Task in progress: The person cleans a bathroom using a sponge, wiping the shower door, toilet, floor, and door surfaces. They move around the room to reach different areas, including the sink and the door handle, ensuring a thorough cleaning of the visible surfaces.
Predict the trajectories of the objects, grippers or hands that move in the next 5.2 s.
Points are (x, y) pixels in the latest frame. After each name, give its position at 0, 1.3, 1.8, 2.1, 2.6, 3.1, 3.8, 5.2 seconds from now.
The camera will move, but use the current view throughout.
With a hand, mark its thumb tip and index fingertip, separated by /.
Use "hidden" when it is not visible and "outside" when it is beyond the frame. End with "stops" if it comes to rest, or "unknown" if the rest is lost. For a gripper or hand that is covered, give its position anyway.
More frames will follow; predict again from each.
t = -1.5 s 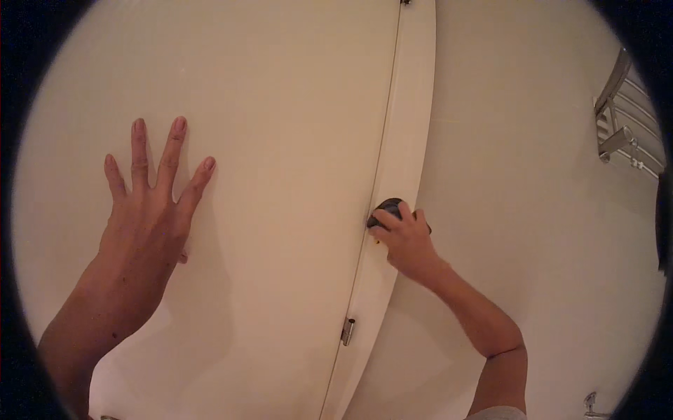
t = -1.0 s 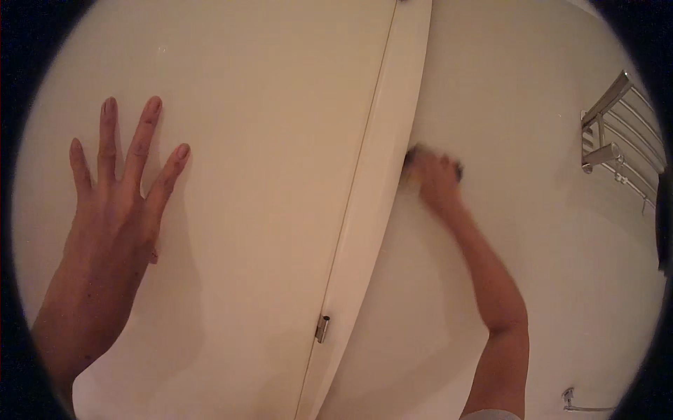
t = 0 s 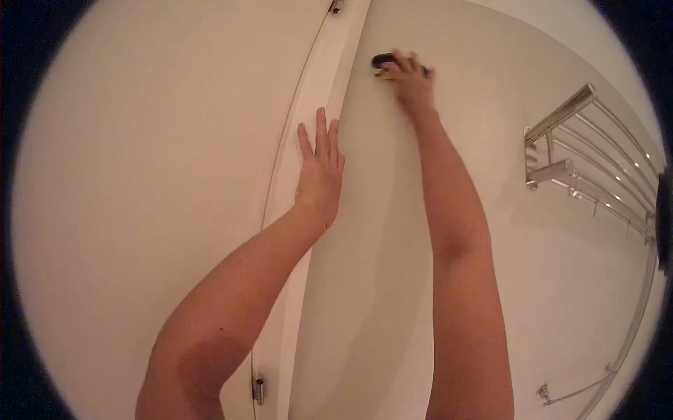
yellow and dark gray cleaning cloth: (395, 67) (359, 104) (326, 355) (322, 375) (314, 307) (293, 386) (287, 416) outside
left hand: (326, 176)/(336, 142) (324, 205)/(330, 182) (286, 360)/(285, 342) outside/(273, 414) outside outside outside outside
right hand: (401, 74)/(391, 60) (357, 105)/(356, 92) (319, 377)/(313, 364) (323, 387)/(312, 377) (310, 313)/(322, 296) (296, 383)/(297, 377) (283, 419)/(286, 410) outside

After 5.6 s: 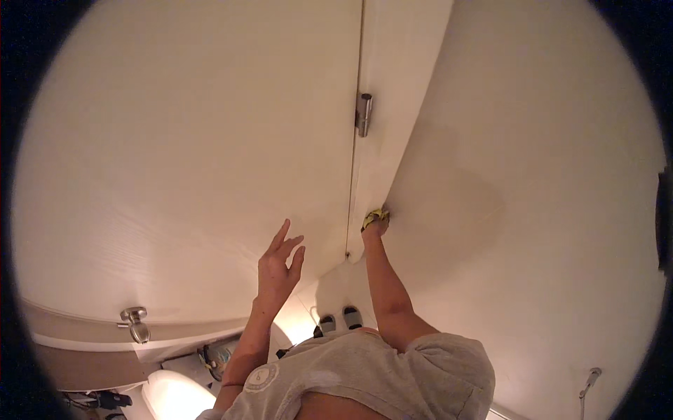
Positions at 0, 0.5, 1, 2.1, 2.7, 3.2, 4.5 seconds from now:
yellow and dark gray cleaning cloth: (375, 217) (403, 15) hidden hidden (368, 94) (372, 102) hidden
left hand: (303, 249)/(302, 239) (321, 232)/(320, 220) (297, 218)/(297, 206) (322, 211)/(323, 200) (308, 243)/(309, 229) (314, 247)/(315, 236) (356, 249)/(360, 239)
right hand: (381, 209)/(380, 205) (401, 7)/outside unknown

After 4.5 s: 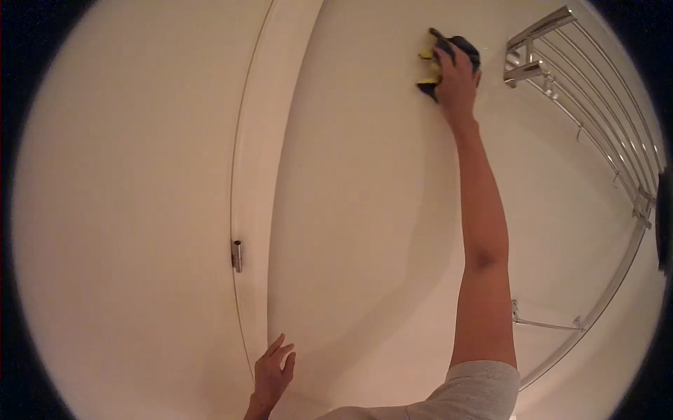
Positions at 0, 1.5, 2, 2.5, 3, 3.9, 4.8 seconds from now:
yellow and dark gray cleaning cloth: (447, 63) (510, 78) (516, 84) (511, 110) (537, 149) (621, 225) (503, 266)
left hand: (292, 354)/(290, 346) (290, 366)/(288, 358) (292, 370)/(291, 361) (313, 385)/(311, 377) (388, 384)/(388, 375) (469, 381)/(469, 374) (466, 383)/(466, 375)
right hand: (442, 73)/(436, 52) (510, 75)/(536, 87) (509, 80)/(528, 86) (501, 115)/(513, 100) (523, 162)/(529, 146) (619, 216)/(623, 213) (494, 284)/(493, 276)

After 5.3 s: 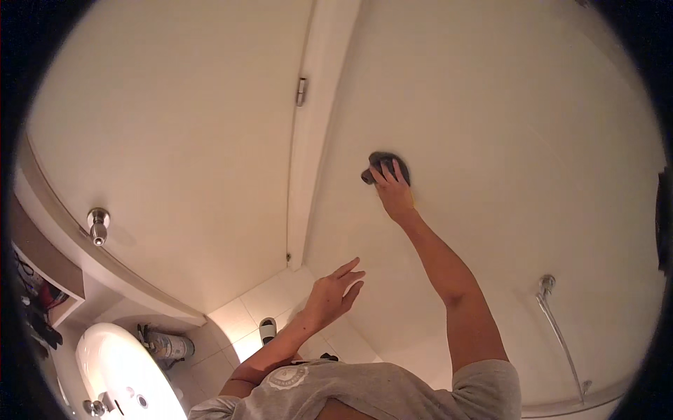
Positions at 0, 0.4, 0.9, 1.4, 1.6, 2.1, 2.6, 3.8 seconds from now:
yellow and dark gray cleaning cloth: (386, 170) (330, 72) outside (328, 31) (317, 64) (307, 174) (301, 200) (264, 75)
left hand: (357, 285)/(360, 275) (289, 235)/(290, 226) (255, 196)/(258, 188) (246, 191)/(247, 183) (243, 198)/(244, 191) (249, 210)/(250, 203) (239, 216)/(239, 209) (189, 180)/(201, 146)
right hand: (377, 185)/(374, 177) (324, 81)/(334, 66) outside unknown

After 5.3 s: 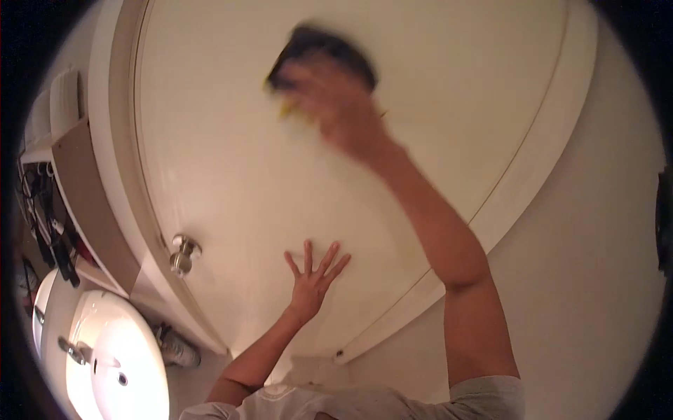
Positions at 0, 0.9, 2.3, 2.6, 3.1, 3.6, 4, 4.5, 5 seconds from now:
yellow and dark gray cleaning cloth: (321, 69) (312, 320) (206, 271) (200, 280) (189, 272) (194, 282) (199, 275) (201, 309) (215, 340)
white door with round metal knob: (321, 157) (321, 157) (321, 157) (321, 157) (321, 157) (346, 204) (359, 194) (367, 192) (389, 204)
left hand: (315, 279)/(344, 257) (214, 344)/(211, 330) (182, 313)/(184, 303) (181, 316)/(183, 306) (190, 317)/(191, 309) (191, 321)/(192, 311) (180, 323)/(180, 312) (171, 293)/(159, 269) (180, 299)/(157, 273)
right hand: (317, 111)/(288, 98) (320, 309)/(317, 307) (212, 258)/(203, 250) (214, 262)/(208, 252) (181, 265)/(199, 256) (200, 248)/(199, 248) (218, 258)/(205, 249) (212, 279)/(204, 272) (213, 301)/(220, 301)

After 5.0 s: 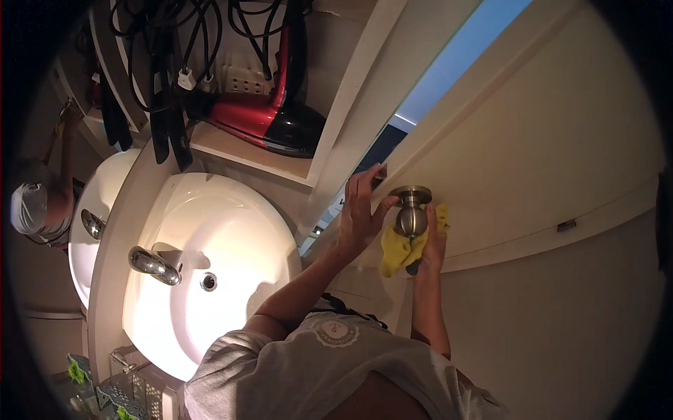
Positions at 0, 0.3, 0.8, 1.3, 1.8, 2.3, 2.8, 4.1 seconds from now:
yellow and dark gray cleaning cloth: (410, 245) (547, 182) (559, 145) (567, 107) (403, 250) (419, 307) (461, 389) hidden
white door with round metal knob: (526, 163) (517, 174) (519, 189) (497, 190) (520, 174) (518, 231) (558, 341) (495, 348)
left hand: (393, 199)/(373, 165) (398, 225)/(378, 193) (400, 241)/(379, 206) (391, 223)/(378, 194) (370, 224)/(372, 207) (370, 284)/(366, 269) (414, 388)/(419, 376) outside
right hand: (427, 206)/(421, 206) (481, 188)/(519, 177) unknown

